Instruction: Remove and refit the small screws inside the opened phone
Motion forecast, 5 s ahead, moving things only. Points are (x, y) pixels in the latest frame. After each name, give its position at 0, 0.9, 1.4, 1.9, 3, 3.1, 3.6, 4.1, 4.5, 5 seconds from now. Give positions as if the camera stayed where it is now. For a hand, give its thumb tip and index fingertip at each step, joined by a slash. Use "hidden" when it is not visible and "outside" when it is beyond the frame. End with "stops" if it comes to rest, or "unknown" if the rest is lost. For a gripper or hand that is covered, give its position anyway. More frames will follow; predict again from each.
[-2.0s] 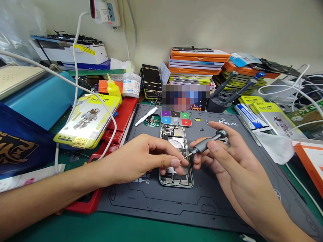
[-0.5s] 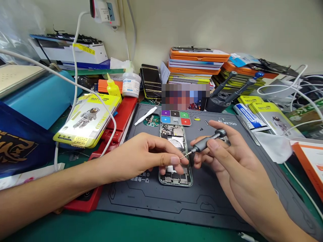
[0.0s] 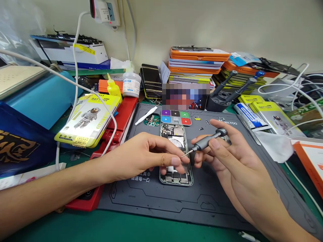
grey precision screwdriver: (207, 141) (205, 143) (214, 143) (196, 171) (178, 173) (182, 176) (183, 179) (183, 176) (184, 183) (182, 179)
left hand: (187, 162)/(190, 163) (188, 165)/(188, 169) (176, 137)/(177, 146) (164, 124)/(166, 141) (168, 133)/(170, 148) (168, 133)/(170, 148) (169, 133)/(170, 149) (171, 133)/(171, 149) stops
right hand: (211, 136)/(210, 121) (210, 136)/(208, 121) (220, 136)/(222, 116) (188, 176)/(204, 152) (191, 182)/(174, 150) (192, 185)/(174, 156) (195, 184)/(179, 157) (197, 183)/(181, 157) (196, 188)/(173, 166) (192, 189)/(175, 166)

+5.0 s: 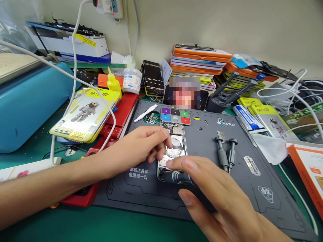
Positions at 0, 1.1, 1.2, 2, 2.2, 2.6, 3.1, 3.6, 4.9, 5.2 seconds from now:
grey precision screwdriver: (182, 177) (180, 179) (180, 180) (182, 178) (177, 179) (176, 182) (180, 178) (197, 171) (191, 169) (190, 173)
left hand: (171, 133)/(170, 150) (170, 133)/(170, 149) (170, 133)/(169, 149) (170, 134)/(169, 150) (174, 136)/(172, 152) (174, 139)/(173, 154) (175, 138)/(172, 155) (173, 139)/(172, 155) (173, 140)/(170, 157) (177, 138)/(168, 156)
right hand: (191, 187)/(176, 163) (188, 188)/(174, 167) (187, 188)/(172, 170) (186, 192)/(175, 169) (184, 190)/(170, 175) (182, 191)/(170, 183) (185, 189)/(174, 170) (188, 175)/(198, 148) (188, 180)/(189, 150) (198, 189)/(189, 157)

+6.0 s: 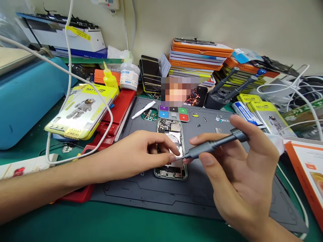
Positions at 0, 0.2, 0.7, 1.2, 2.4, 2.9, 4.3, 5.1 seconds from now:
grey precision screwdriver: (211, 145) (211, 146) (211, 149) (199, 161) (199, 168) (200, 162) (181, 164) (170, 176)
left hand: (176, 155)/(179, 158) (177, 158)/(177, 163) (178, 142)/(171, 152) (170, 139)/(161, 160) (170, 142)/(157, 160) (177, 150)/(166, 157) (167, 138)/(163, 151) (163, 138)/(160, 154)
right hand: (203, 154)/(233, 117) (204, 153)/(236, 117) (199, 159)/(229, 122) (191, 171)/(201, 142) (195, 174)/(185, 151) (192, 170)/(195, 140) (174, 170)/(179, 144) (179, 183)/(158, 168)

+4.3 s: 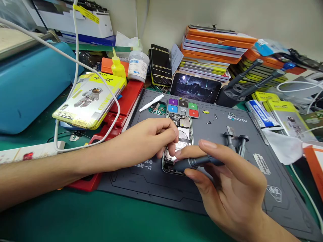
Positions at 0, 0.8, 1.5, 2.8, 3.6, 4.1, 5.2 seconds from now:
grey precision screwdriver: (197, 161) (185, 173) (200, 155) (194, 161) (180, 172) (180, 171) (193, 163)
left hand: (178, 134)/(174, 147) (174, 133)/(170, 149) (186, 149)/(185, 154) (183, 146)/(183, 151) (189, 146)/(184, 147) (186, 145)/(182, 147) (185, 146)/(183, 148)
right hand: (186, 167)/(200, 139) (191, 180)/(177, 163) (195, 165)/(216, 129) (190, 172)/(204, 140) (185, 179)/(175, 163) (189, 177)/(172, 162) (193, 179)/(201, 148)

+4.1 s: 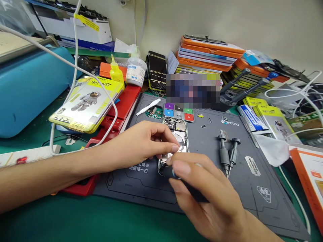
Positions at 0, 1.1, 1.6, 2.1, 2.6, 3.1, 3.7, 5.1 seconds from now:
grey precision screwdriver: (175, 173) (187, 166) (200, 163) (200, 162) (200, 161) (199, 161) (203, 160) (214, 139)
left hand: (181, 148)/(177, 150) (180, 149)/(178, 151) (182, 148)/(178, 151) (182, 148)/(178, 152) (183, 148)/(177, 152) (181, 149)/(177, 152) (181, 150)/(177, 153) (184, 162)/(185, 164)
right hand: (183, 179)/(166, 165) (187, 181)/(192, 152) (193, 169)/(190, 147) (193, 172)/(207, 142) (192, 171)/(205, 141) (194, 170)/(202, 139) (197, 164)/(189, 147) (215, 140)/(234, 114)

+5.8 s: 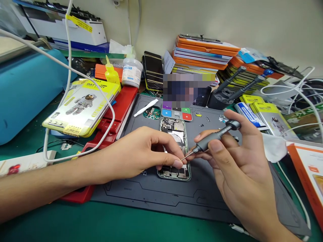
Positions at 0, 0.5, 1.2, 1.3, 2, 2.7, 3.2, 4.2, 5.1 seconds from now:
grey precision screwdriver: (211, 139) (208, 141) (207, 142) (207, 141) (207, 142) (209, 169) (200, 167) (195, 173) (194, 173)
left hand: (185, 164)/(185, 166) (187, 168)/(187, 169) (186, 168)/(187, 171) (186, 169)/(187, 172) (187, 169)/(190, 172) (181, 145)/(180, 151) (182, 148)/(181, 154) (187, 150)/(182, 155) (187, 151)/(182, 157)
right hand: (212, 137)/(226, 112) (212, 136)/(219, 112) (213, 136)/(218, 114) (212, 137)/(219, 114) (212, 137)/(216, 114) (196, 176)/(221, 145) (191, 177)/(208, 144) (205, 181)/(196, 154) (207, 183)/(193, 162)

